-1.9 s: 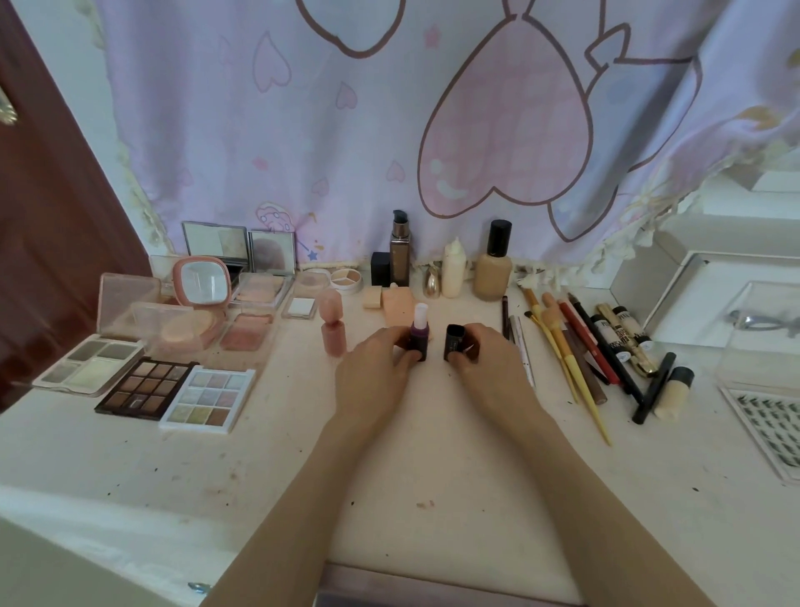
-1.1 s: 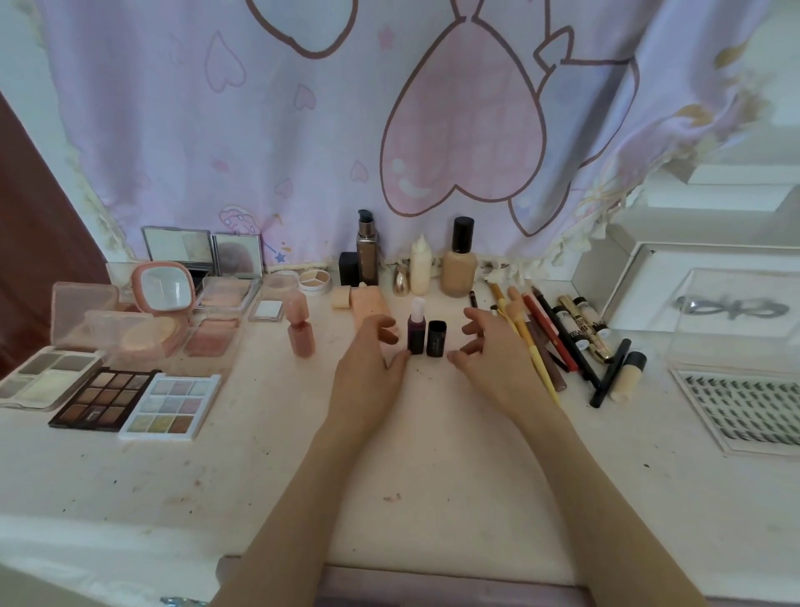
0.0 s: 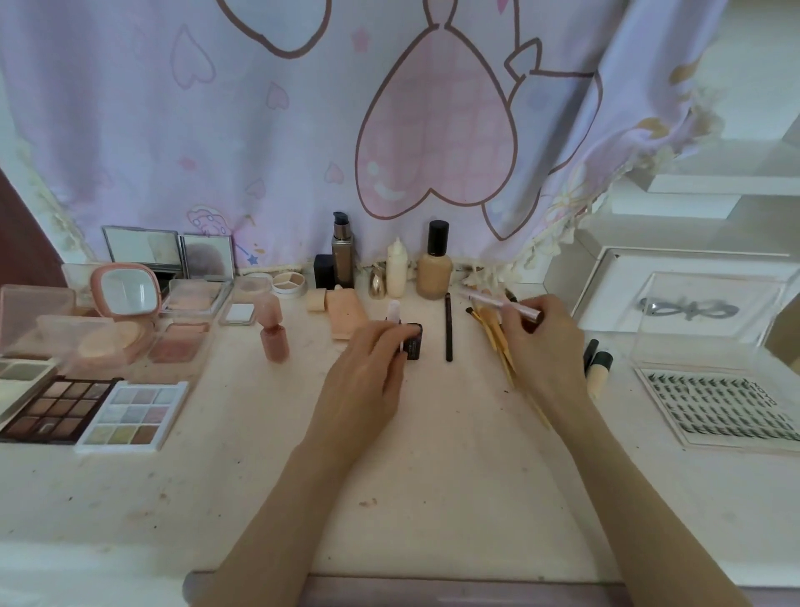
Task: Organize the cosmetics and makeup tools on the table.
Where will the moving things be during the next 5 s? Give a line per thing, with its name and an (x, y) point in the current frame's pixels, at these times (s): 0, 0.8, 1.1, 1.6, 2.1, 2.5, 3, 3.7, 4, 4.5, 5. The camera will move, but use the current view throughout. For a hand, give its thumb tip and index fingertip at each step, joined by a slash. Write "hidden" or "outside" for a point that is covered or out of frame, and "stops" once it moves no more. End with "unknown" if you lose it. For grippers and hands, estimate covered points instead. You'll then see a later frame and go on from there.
slim silver tube: (502, 304) (423, 328) (416, 327) (359, 322) (326, 310) (318, 309) (321, 314) (312, 324) (303, 308) (300, 308) (299, 313)
left hand: (399, 353)/(411, 326) (407, 347)/(402, 343) (407, 345)/(398, 343) (348, 349)/(352, 338) (324, 334)/(330, 332) (319, 338)/(322, 337) (316, 346)/(328, 339) (301, 289)/(321, 270) (298, 273)/(303, 259) (295, 275)/(303, 257) (284, 281)/(291, 246)
right hand: (506, 299)/(511, 305) (443, 304)/(432, 313) (418, 302)/(425, 315) (344, 311)/(346, 314) (309, 293)/(331, 291) (320, 281)/(300, 260) (324, 321)/(328, 310) (307, 344)/(304, 343) (301, 334)/(300, 333) (299, 338)/(296, 336) (310, 362)/(316, 339)

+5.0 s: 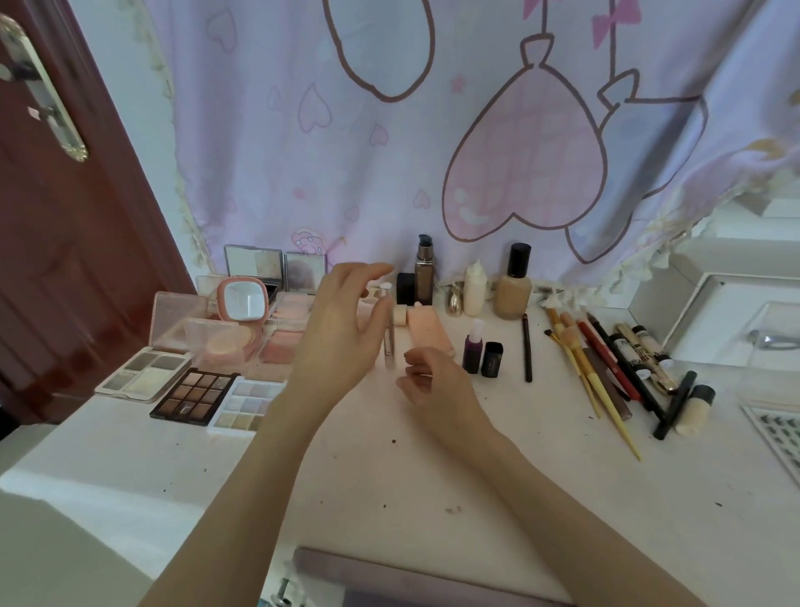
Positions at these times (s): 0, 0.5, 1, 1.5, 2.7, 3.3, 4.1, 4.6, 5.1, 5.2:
beige concealer with black cap: (695, 409) (684, 398) (672, 386) (659, 374) (559, 392) (543, 389) (467, 386) (353, 366) stops
left hand: (385, 298)/(392, 267) (561, 411)/(572, 388) (581, 412)/(588, 386) (569, 388)/(577, 357) (535, 368)/(544, 363) (514, 354)/(521, 344) (415, 382)/(428, 364) (354, 439)/(355, 390) stops
right hand: (396, 373)/(401, 352) (621, 383)/(610, 374) (694, 401)/(700, 395) (650, 368)/(641, 369) (577, 372)/(564, 391) (540, 402)/(537, 380) (460, 402)/(458, 394) (348, 374)/(352, 366) (360, 387)/(361, 367) (377, 394)/(379, 371)

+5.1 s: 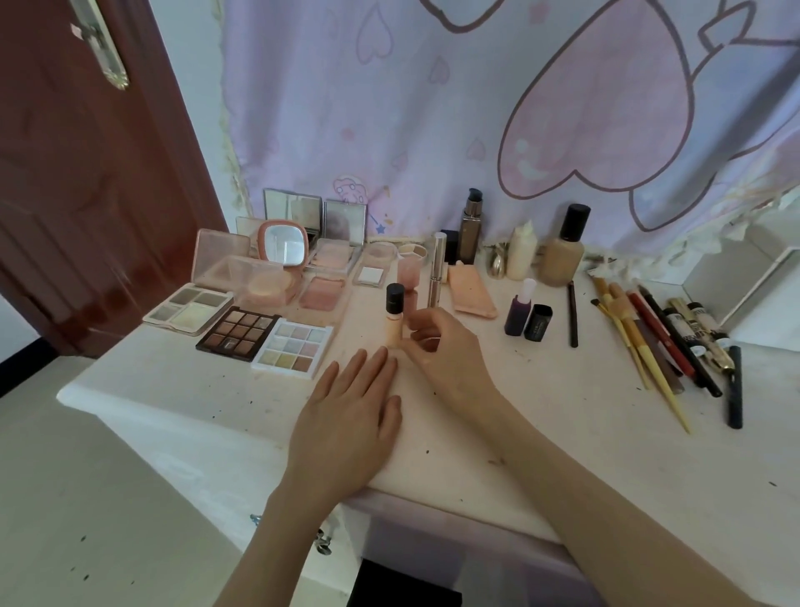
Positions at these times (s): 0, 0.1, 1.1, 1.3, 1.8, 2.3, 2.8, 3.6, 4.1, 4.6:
gold mascara tube: (702, 334) (702, 334) (702, 334) (713, 331) (678, 314) (640, 337) (637, 352) (654, 346) (639, 334) (657, 353)
thick black makeup pen: (735, 387) (735, 387) (735, 387) (726, 401) outside stops
left hand: (395, 386)/(395, 336) (397, 389)/(397, 339) (616, 381)/(630, 347) (612, 377)/(630, 348) (627, 357)/(642, 295) (596, 323)/(598, 335) (615, 338)/(594, 366) (603, 348)/(610, 344) (561, 303)/(567, 312) (606, 322)/(613, 319)
right hand: (402, 337)/(403, 318) (419, 346)/(421, 323) (708, 349)/(722, 343) (717, 345)/(726, 346) (727, 304)/(708, 330) (674, 338)/(646, 343) (657, 341)/(641, 344) (679, 336)/(656, 360) (653, 353)/(642, 337) (643, 386)/(634, 374)

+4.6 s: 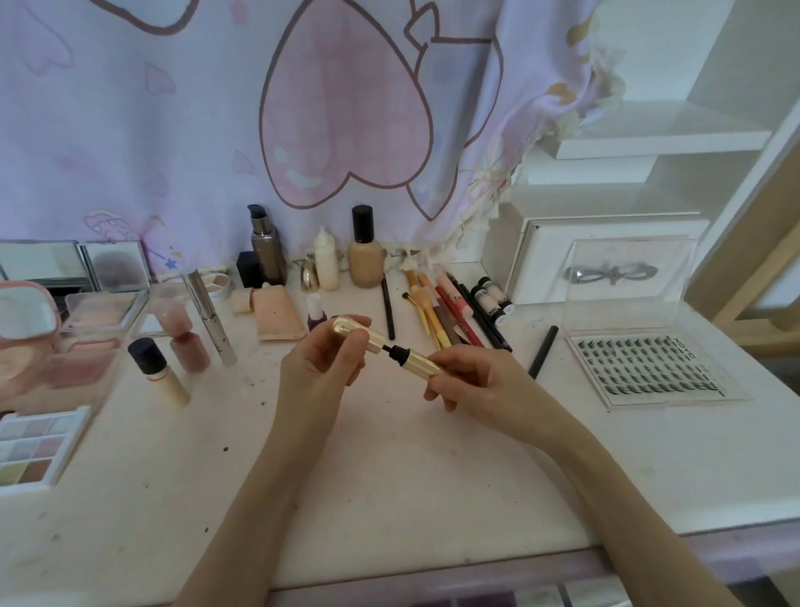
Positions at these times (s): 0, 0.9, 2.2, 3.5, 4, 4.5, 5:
gold mascara tube: (400, 354) (575, 359) hidden (569, 364) stops
cream lip tint with black ends: (489, 304) (489, 304) (488, 299) (424, 368) (429, 367) (424, 360) (406, 385)
left hand: (363, 330)/(378, 323) (527, 390)/(519, 375) (427, 374)/(420, 334) (402, 351)/(398, 393) (408, 355)/(411, 371) (398, 343)/(401, 351) (385, 342)/(397, 326)
right hand: (426, 378)/(415, 369) (570, 379)/(586, 395) (494, 299)/(505, 315) (446, 365)/(429, 362) (454, 354)/(441, 357) (450, 361)/(438, 353) (404, 392)/(398, 385)

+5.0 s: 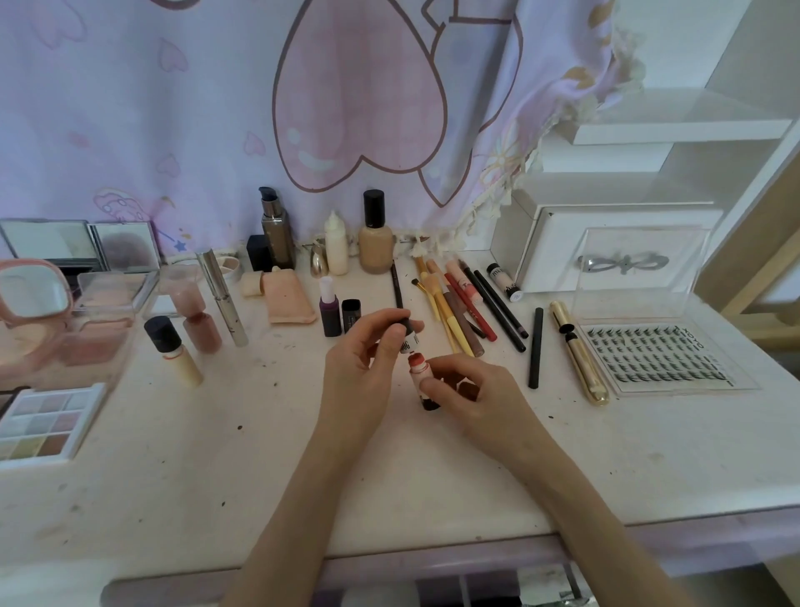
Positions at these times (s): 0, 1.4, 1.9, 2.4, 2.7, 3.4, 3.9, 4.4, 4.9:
cream lip tint with black ends: (419, 368) (224, 333) stops
cream lip tint with black ends: (505, 282) (505, 282) (505, 282) (505, 282) (499, 276) (419, 308) (360, 344) (377, 342) (363, 351)
left hand: (398, 325)/(411, 309) (234, 435)/(261, 377) (267, 432)/(291, 381) (395, 381)/(397, 333) (396, 378)/(398, 330) (384, 367)/(365, 301) (343, 329)/(353, 339) (358, 344)/(363, 353) (333, 328)/(346, 363)
right hand: (416, 375)/(411, 368) (232, 350)/(230, 340) (286, 357)/(281, 343) (507, 273)/(508, 280) (519, 284)/(514, 289) (415, 307)/(422, 322) (371, 331)/(364, 336) (396, 325)/(384, 337) (383, 348)/(372, 338)

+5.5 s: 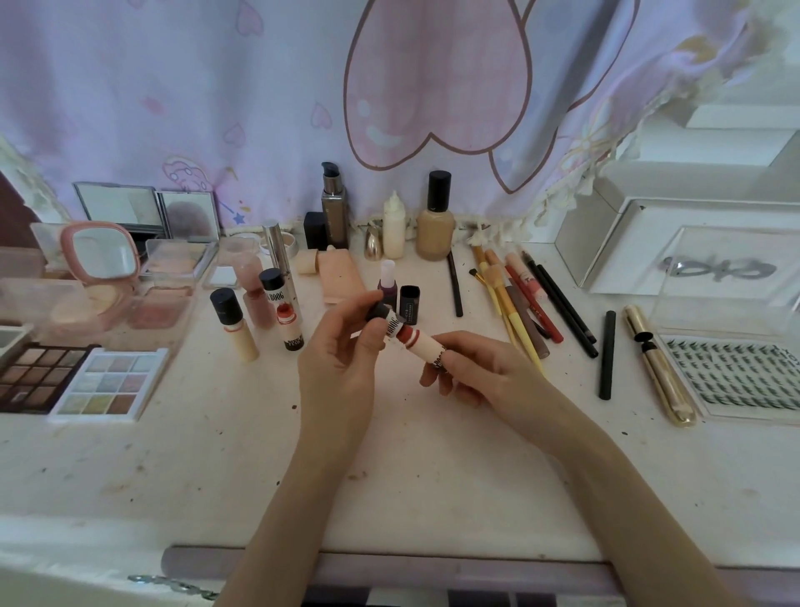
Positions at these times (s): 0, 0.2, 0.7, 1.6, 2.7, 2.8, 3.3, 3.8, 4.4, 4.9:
cream lip tint with black ends: (411, 338) (416, 345) (413, 349) (234, 353) (224, 352) stops
brown cosmetic tube with white cap: (529, 323) (529, 323) (529, 323) (529, 323) (529, 323) (529, 323) (526, 312) (498, 315) stops
left hand: (380, 319)/(385, 291) (384, 318)/(385, 295) (388, 320)/(392, 284) (209, 438)/(220, 403) (409, 433)/(429, 385) (442, 416)/(457, 364) (477, 361)/(491, 335) (444, 326)/(456, 310) (462, 340)/(453, 324) (441, 320)/(442, 329)
right hand: (434, 353)/(413, 346) (425, 366)/(422, 345) (414, 365)/(411, 351) (231, 376)/(230, 368) (476, 344)/(474, 337) (521, 323)/(520, 319) (529, 310)/(540, 313) (534, 300)/(519, 311) (534, 303)/(513, 316) (531, 311)/(519, 310)

